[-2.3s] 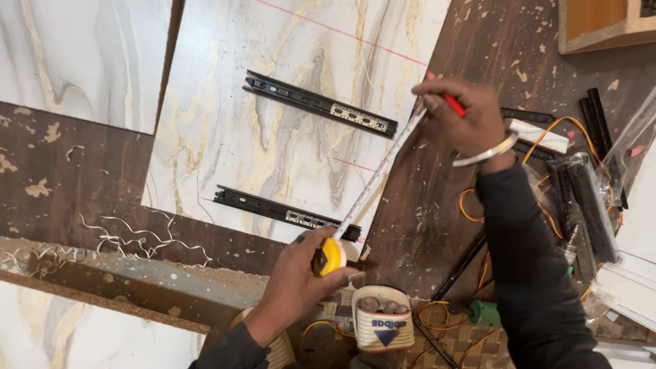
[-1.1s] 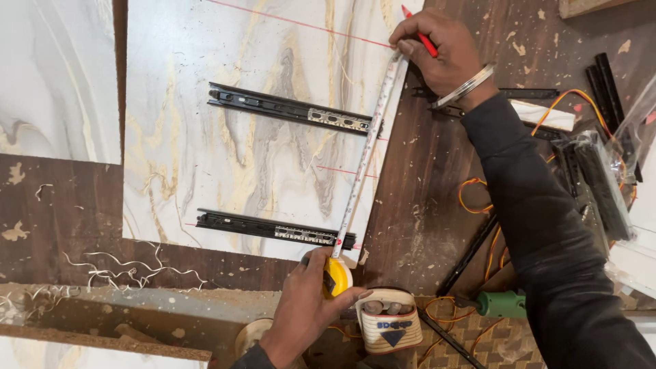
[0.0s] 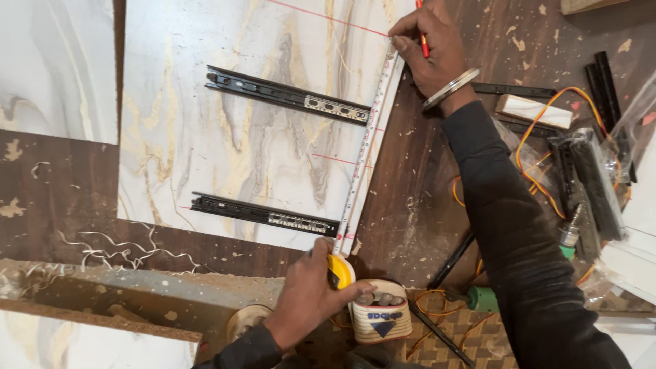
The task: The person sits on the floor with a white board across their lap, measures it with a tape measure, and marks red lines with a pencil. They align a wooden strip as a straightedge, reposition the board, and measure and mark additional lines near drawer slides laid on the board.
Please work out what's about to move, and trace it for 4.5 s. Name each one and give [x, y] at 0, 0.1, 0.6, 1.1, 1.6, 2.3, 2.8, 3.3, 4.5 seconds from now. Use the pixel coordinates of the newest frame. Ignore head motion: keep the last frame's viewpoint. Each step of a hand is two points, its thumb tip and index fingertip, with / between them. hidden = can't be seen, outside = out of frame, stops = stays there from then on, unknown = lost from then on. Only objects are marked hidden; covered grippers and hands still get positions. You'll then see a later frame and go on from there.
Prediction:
yellow and white tape measure: [340, 273] [342, 277] [333, 281] [317, 282] [288, 277] [267, 257] [254, 274] [245, 256] [341, 349]
red pencil: [422, 33] [422, 31] [419, 30] [401, 40] [382, 94] [380, 82] [374, 101] [367, 128] [381, 321]
left hand: [366, 285]/[332, 250] [368, 291]/[335, 253] [354, 290]/[334, 267] [344, 289]/[326, 266] [308, 282]/[294, 270] [270, 261]/[260, 233] [246, 269]/[256, 242] [255, 230]/[245, 222] outside/[353, 309]
right hand: [394, 36]/[400, 35] [395, 35]/[400, 35] [399, 33]/[401, 36] [379, 71]/[389, 70] [370, 116]/[367, 98] [365, 104]/[364, 99] [364, 123]/[363, 119] [354, 155]/[357, 142] [359, 335]/[367, 324]

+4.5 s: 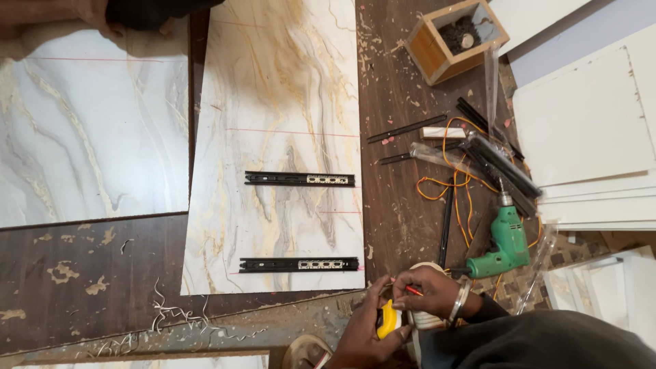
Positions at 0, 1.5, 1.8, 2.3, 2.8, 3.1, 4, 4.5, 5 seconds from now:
yellow and white tape measure: [388, 320] [376, 297] [365, 297] [381, 296] [379, 296] [387, 287] [370, 155] [364, 129] [366, 128]
red pencil: [409, 288] [356, 129] [359, 129] [373, 222] [389, 281] [378, 268] [369, 136] hidden hidden
left hand: [404, 330]/[385, 281] [390, 288]/[363, 287] [377, 291]/[351, 290] [390, 290]/[372, 283] [378, 294]/[364, 286] [378, 290]/[371, 287] [359, 289]/[360, 304] [396, 217]/[382, 196] [395, 178]/[379, 156]
right hand: [397, 305]/[401, 298] [345, 141]/[349, 138] [351, 139]/[354, 138] [377, 238]/[370, 232] [394, 317]/[372, 280] [396, 295]/[369, 278] [378, 150]/[369, 146] [369, 141]/[360, 135] [366, 140]/[359, 136]

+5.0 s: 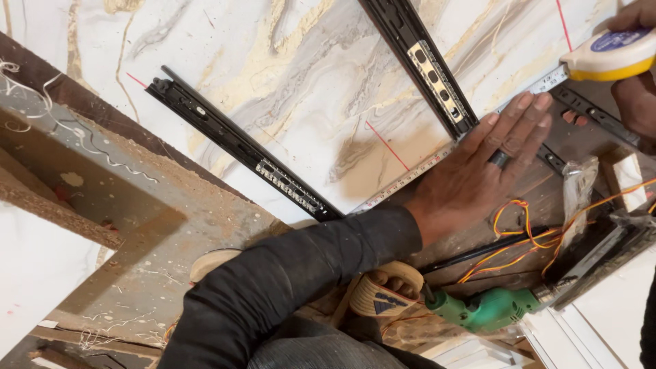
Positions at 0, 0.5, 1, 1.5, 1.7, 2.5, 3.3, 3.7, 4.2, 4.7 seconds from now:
red pencil: hidden hidden [481, 160] [461, 172] [462, 176] [468, 178] [463, 176] [457, 177] stops
left hand: [504, 165]/[542, 120] [504, 156]/[549, 111] [501, 133]/[531, 102] [505, 187]/[512, 129] [501, 184]/[508, 129] [495, 185]/[502, 140] [505, 191]/[515, 150] [508, 192]/[518, 155] [507, 193]/[517, 160] [503, 192]/[515, 164]
right hand: [581, 80]/[580, 54] [552, 160]/[532, 136] [460, 158]/[444, 155] [445, 181]/[434, 163] [450, 180]/[438, 161] [447, 177]/[442, 162] [453, 185]/[444, 164] [449, 183]/[436, 164] [437, 184]/[433, 169] [441, 185]/[435, 169]

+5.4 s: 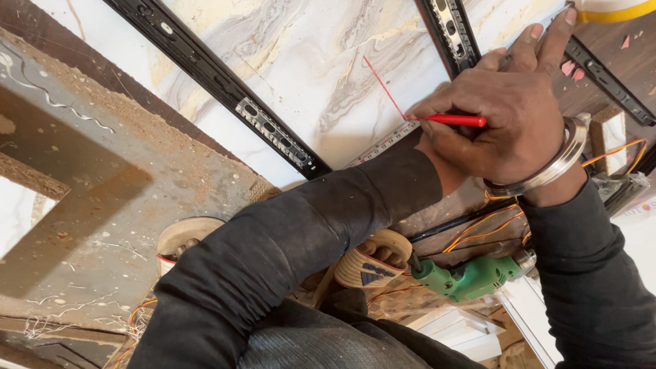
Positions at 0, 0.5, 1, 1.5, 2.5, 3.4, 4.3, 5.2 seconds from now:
red pencil: [446, 119] [443, 121] [444, 123] [443, 122] [442, 120] [437, 117] [428, 118] [439, 124]

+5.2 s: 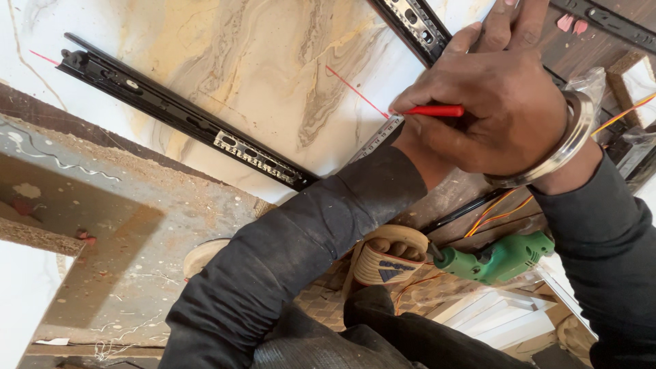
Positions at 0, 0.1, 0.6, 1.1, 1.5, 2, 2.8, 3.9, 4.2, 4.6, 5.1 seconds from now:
red pencil: [426, 111] [429, 108] [598, 0] [513, 54] [505, 66] [570, 39] [453, 94] [443, 99] stops
left hand: [471, 138]/[486, 116] [471, 134]/[486, 113] [496, 76]/[526, 30] [488, 116]/[513, 77] [483, 124]/[503, 89] [497, 96]/[521, 55] [486, 132]/[502, 108] [493, 109]/[514, 96] [483, 132]/[493, 117] [491, 128]/[500, 112] [489, 131]/[495, 116]
right hand: [422, 125]/[410, 109] [420, 117]/[408, 103] [567, 12]/[554, 3] [496, 48]/[495, 37] [488, 65]/[481, 50] [536, 43]/[519, 33] [443, 91]/[431, 82] [431, 96]/[420, 85] [429, 100]/[417, 88] [430, 109]/[420, 93] [430, 110]/[418, 95]

